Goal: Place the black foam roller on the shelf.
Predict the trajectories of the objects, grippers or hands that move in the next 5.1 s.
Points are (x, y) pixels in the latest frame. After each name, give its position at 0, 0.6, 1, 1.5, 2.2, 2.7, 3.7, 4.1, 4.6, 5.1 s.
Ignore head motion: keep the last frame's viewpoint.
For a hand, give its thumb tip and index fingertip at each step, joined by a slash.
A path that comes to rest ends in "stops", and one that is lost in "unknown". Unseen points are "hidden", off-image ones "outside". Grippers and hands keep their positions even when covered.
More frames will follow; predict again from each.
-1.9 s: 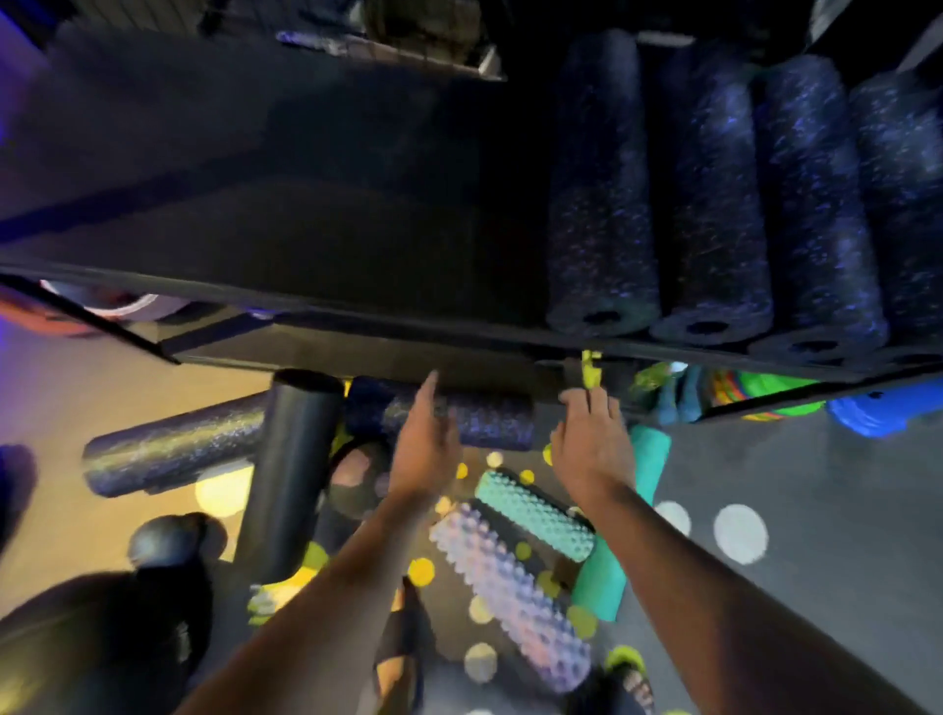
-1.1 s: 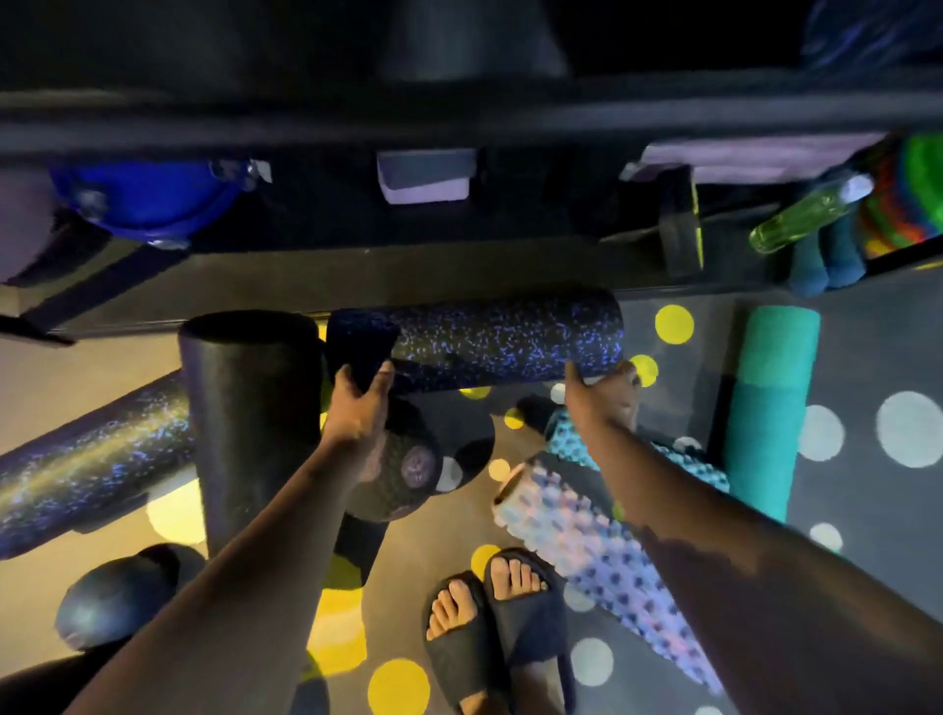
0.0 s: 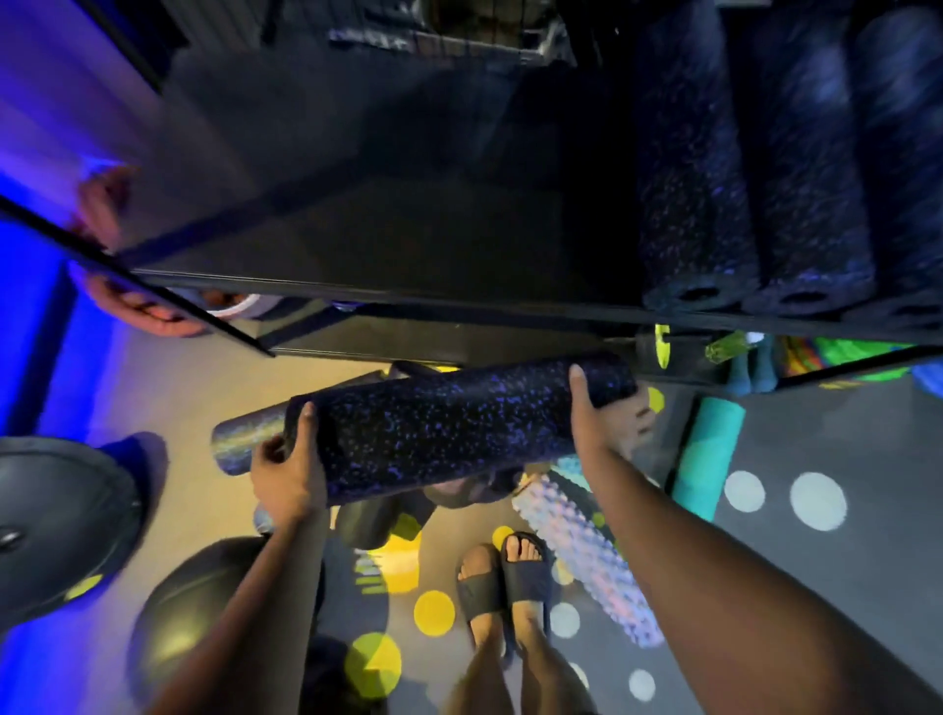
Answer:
black foam roller with blue speckles: (460, 425) (488, 171) (591, 148) (605, 153) (584, 168) stops
plain black foam roller: (368, 519) (368, 519) (368, 519) (368, 519) (368, 519) (368, 519) (376, 450) (295, 534) (428, 384) (629, 107)
left hand: (303, 403)/(308, 438) (445, 290)/(419, 302) (598, 232)/(553, 236) (625, 248)/(583, 231) (575, 297)/(572, 250) (304, 628)/(287, 615) (359, 463)/(365, 479) (288, 559)/(292, 550) (442, 463)/(385, 412) (636, 81)/(567, 85)
right hand: (579, 371)/(642, 390) (508, 256)/(534, 219) (688, 282)/(723, 216) (714, 274)/(720, 217) (683, 302)/(706, 234) (414, 562)/(426, 531) (366, 485)/(413, 480) (319, 549)/(355, 524) (441, 436)/(485, 391) (753, 197)/(754, 194)

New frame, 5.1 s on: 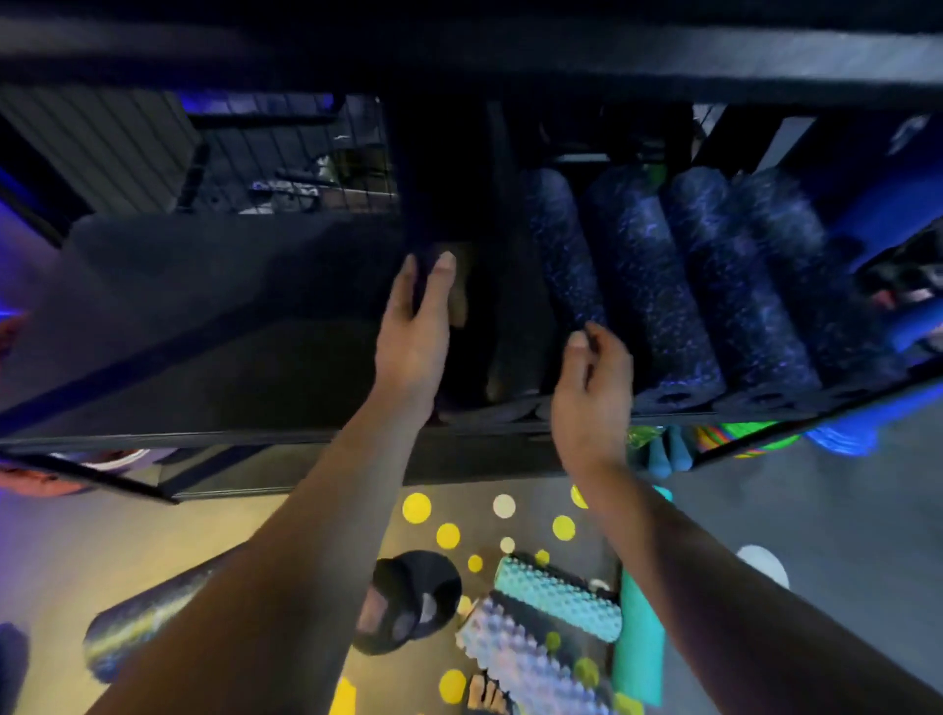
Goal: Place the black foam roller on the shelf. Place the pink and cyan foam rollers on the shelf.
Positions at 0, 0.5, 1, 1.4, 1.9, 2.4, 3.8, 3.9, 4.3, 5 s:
plain black foam roller: (474, 265) (535, 267) stops
black foam roller with blue speckles: (159, 612) (159, 612) (159, 612) (207, 616) (133, 654) (490, 612) (693, 448) stops
pink knobbly foam roller: (530, 666) (530, 666) (530, 666) (530, 666) (530, 666) (530, 666) (530, 666) (530, 666) (547, 689) outside
smooth cyan foam roller: (641, 627) (641, 627) (641, 627) (641, 627) (641, 627) (641, 627) (641, 627) (641, 627) (654, 579) outside
left hand: (454, 262)/(412, 257) (328, 484)/(336, 475) (182, 641)/(166, 640) (112, 622)/(105, 664) outside outside/(250, 699) (693, 690)/(685, 687) outside/(651, 703) (595, 695)/(525, 701) outside
right hand: (579, 339)/(586, 331) (412, 478)/(412, 464) (266, 594)/(287, 566) (266, 576)/(311, 568) (256, 582)/(305, 583) (631, 526)/(764, 528) (789, 688)/(773, 690) (750, 713)/(744, 711) (629, 669)/(671, 662) outside

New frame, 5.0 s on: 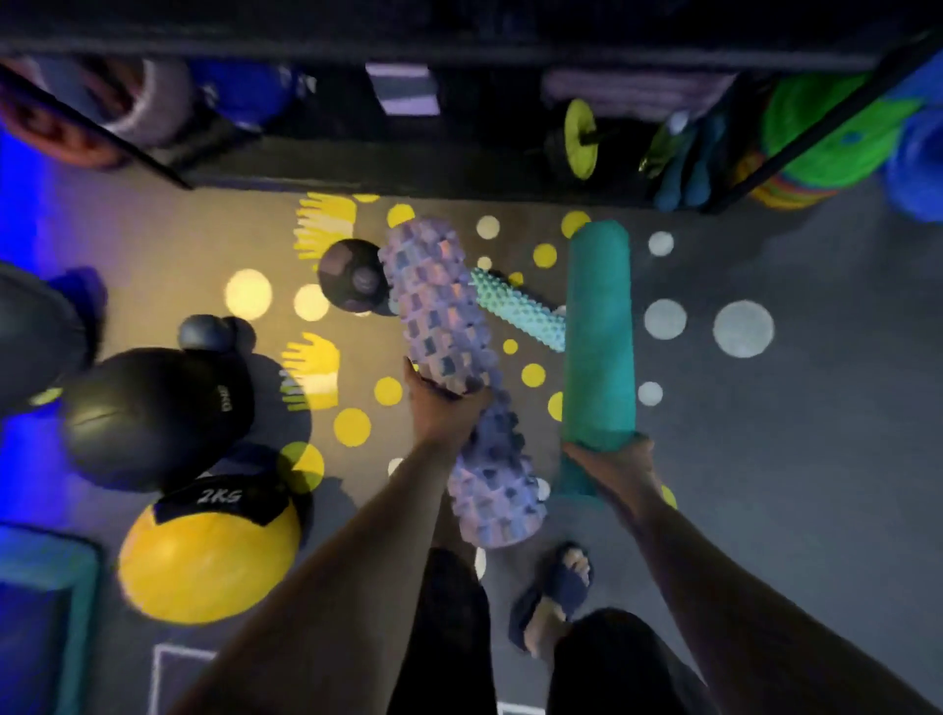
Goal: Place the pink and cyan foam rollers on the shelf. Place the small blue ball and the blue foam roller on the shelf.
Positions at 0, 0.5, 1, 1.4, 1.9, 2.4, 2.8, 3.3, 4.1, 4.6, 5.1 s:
pink knobbly foam roller: (461, 383) (183, 419) hidden hidden hidden hidden hidden hidden hidden hidden hidden
smooth cyan foam roller: (600, 354) (301, 164) hidden hidden hidden hidden hidden hidden hidden hidden hidden
left hand: (488, 395)/(426, 354) (23, 530)/outside unknown
right hand: (556, 448)/(610, 442) outside/(745, 410) unknown

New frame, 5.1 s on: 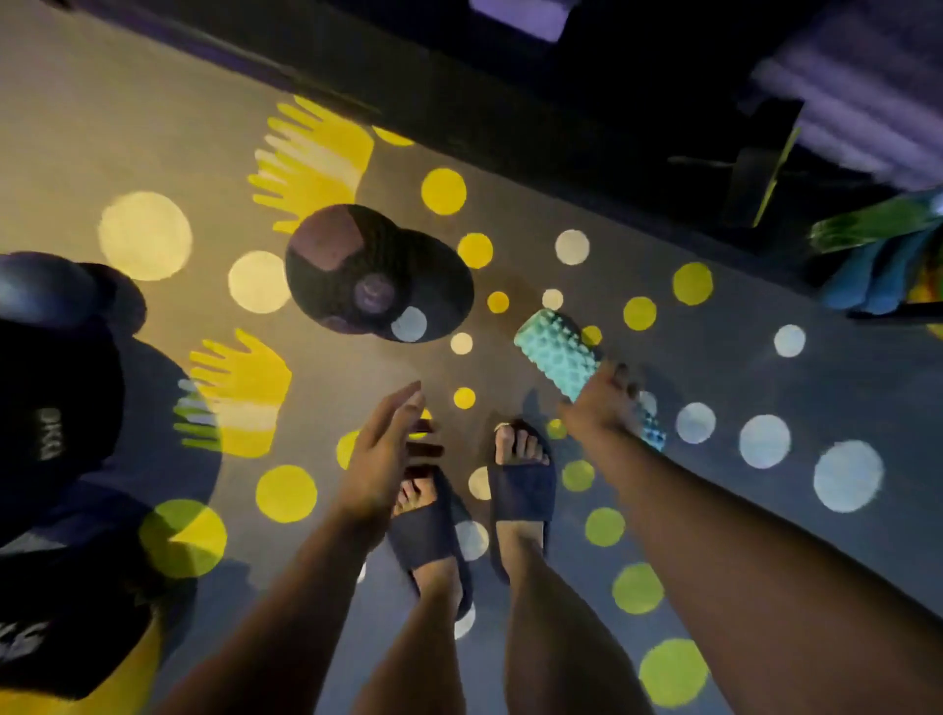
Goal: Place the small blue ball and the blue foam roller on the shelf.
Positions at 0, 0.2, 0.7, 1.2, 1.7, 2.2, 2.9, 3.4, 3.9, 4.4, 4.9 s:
small light blue knobbly foam roller: (585, 376) (575, 370) (382, 432) (64, 247) (144, 243) outside hidden hidden hidden hidden hidden
small blue ball: (44, 289) (44, 289) (44, 289) (44, 289) (43, 283) outside hidden hidden hidden hidden hidden
left hand: (415, 398)/(427, 386) (423, 373)/(429, 368) (164, 413)/(177, 417) outside (82, 298)/(30, 237) outside unknown
right hand: (556, 396)/(606, 365) (554, 394)/(599, 354) (254, 449)/(369, 360) outside/(8, 181) (15, 209)/(114, 205) outside unknown

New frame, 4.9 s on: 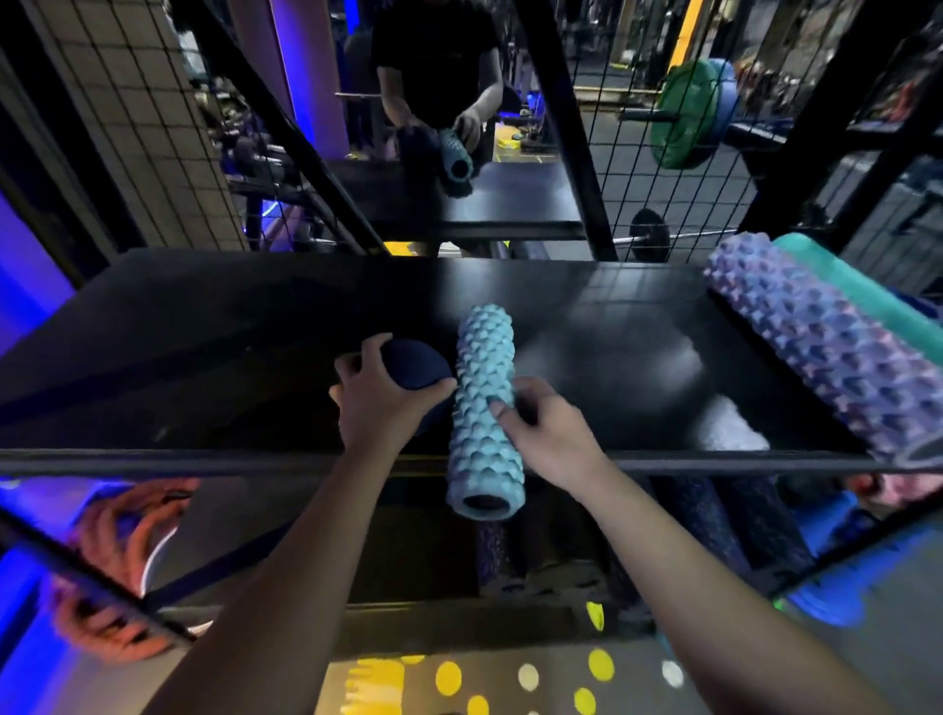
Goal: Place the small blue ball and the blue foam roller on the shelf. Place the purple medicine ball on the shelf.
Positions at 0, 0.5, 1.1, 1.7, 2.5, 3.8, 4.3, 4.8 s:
purple and black medicine ball: outside outside outside outside outside (310, 528) (296, 556) (284, 666)
left hand: (451, 383)/(390, 334) (398, 418)/(323, 385) outside outside outside (308, 573)/(285, 566) (243, 576)/(259, 577) (222, 666)/(229, 665)
right hand: (495, 402)/(503, 386) (564, 482)/(534, 485) outside outside outside (324, 515)/(357, 509) (310, 559)/(316, 543) (281, 614)/(307, 615)

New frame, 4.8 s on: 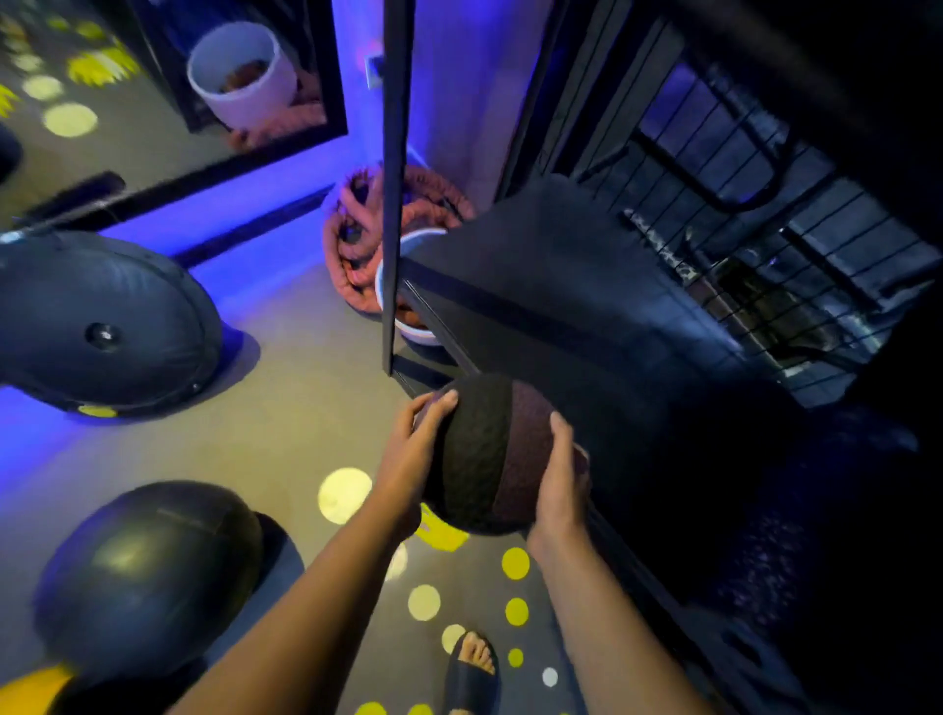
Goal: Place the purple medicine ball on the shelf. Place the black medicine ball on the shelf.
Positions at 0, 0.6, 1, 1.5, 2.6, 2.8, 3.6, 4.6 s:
purple and black medicine ball: (491, 453) hidden hidden outside hidden hidden hidden hidden
large black medicine ball: (147, 579) (147, 579) (147, 579) (147, 579) (147, 579) (147, 579) (163, 563) (248, 607)

